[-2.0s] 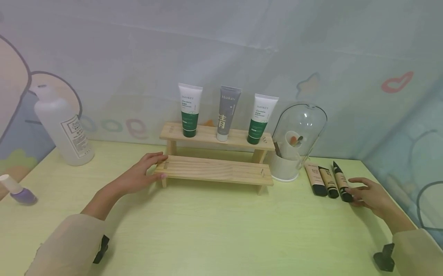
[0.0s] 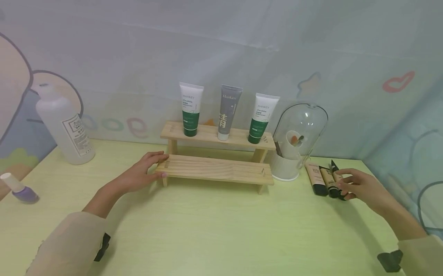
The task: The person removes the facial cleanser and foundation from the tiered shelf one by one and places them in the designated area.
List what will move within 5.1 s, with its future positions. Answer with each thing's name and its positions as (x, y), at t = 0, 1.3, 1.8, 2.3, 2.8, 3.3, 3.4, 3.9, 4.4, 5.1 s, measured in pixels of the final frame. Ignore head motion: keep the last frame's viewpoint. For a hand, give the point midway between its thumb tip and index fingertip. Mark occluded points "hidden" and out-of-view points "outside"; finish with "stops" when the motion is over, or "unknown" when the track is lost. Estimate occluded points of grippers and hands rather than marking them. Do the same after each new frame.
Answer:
right hand: (327, 175) (256, 173) (237, 166) (221, 156) (208, 142) (200, 129) (199, 128) (196, 123) (194, 118) (191, 113)

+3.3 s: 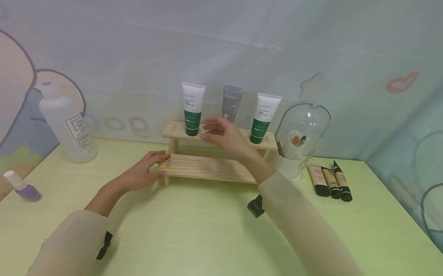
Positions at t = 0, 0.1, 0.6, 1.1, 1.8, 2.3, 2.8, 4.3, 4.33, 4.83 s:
white and green cleanser tube: (193, 109) (193, 109) (193, 109) (193, 109) (193, 109) (193, 113) (200, 119) (239, 168) (240, 169) (255, 179)
right hand: (202, 129) (200, 127) (198, 123) (196, 117) (193, 112) (193, 116) (200, 121) (237, 160) (238, 161) (253, 171)

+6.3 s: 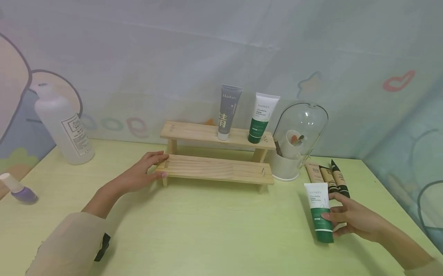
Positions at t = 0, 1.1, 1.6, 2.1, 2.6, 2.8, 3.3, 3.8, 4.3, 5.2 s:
white and green cleanser tube: (320, 212) (327, 219) (328, 221) (331, 222) stops
right hand: (315, 203) (320, 209) (322, 209) (327, 209) (332, 203) (331, 198) (308, 185) (283, 181) (266, 177) (242, 152)

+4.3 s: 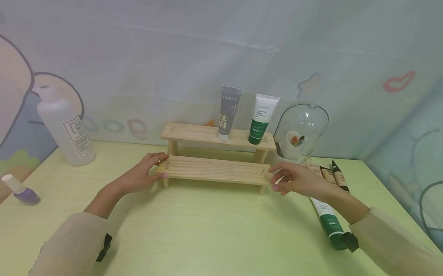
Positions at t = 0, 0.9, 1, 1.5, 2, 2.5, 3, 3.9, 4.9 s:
gray cleanser tube with white cap: (228, 113) (228, 113) (228, 113) (228, 113) (228, 113) (228, 113) (228, 114) (234, 122) (247, 150)
right hand: (266, 178) (242, 153) (240, 149) (231, 133) (227, 127) (228, 122) (225, 120) (231, 128) (244, 154)

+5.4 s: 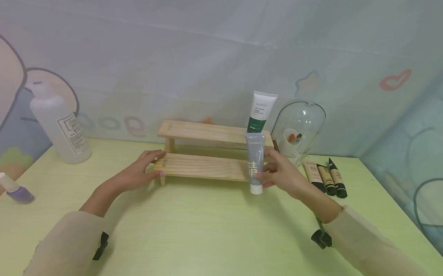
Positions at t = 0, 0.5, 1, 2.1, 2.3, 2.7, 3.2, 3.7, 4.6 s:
gray cleanser tube with white cap: (256, 163) (272, 168) (288, 173) (351, 201) (351, 211) (350, 221) (348, 223) (346, 223) (347, 227)
right hand: (253, 164) (267, 169) (282, 172) (340, 199) (341, 208) (340, 218) (338, 219) (336, 219) (345, 214)

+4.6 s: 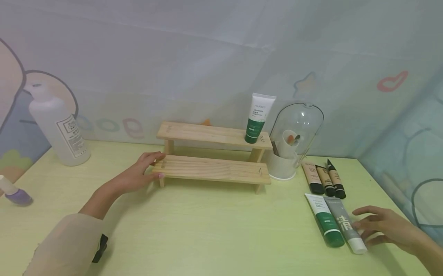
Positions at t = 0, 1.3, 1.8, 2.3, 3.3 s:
right hand: (344, 215) (292, 183) (272, 170) (263, 151) unknown

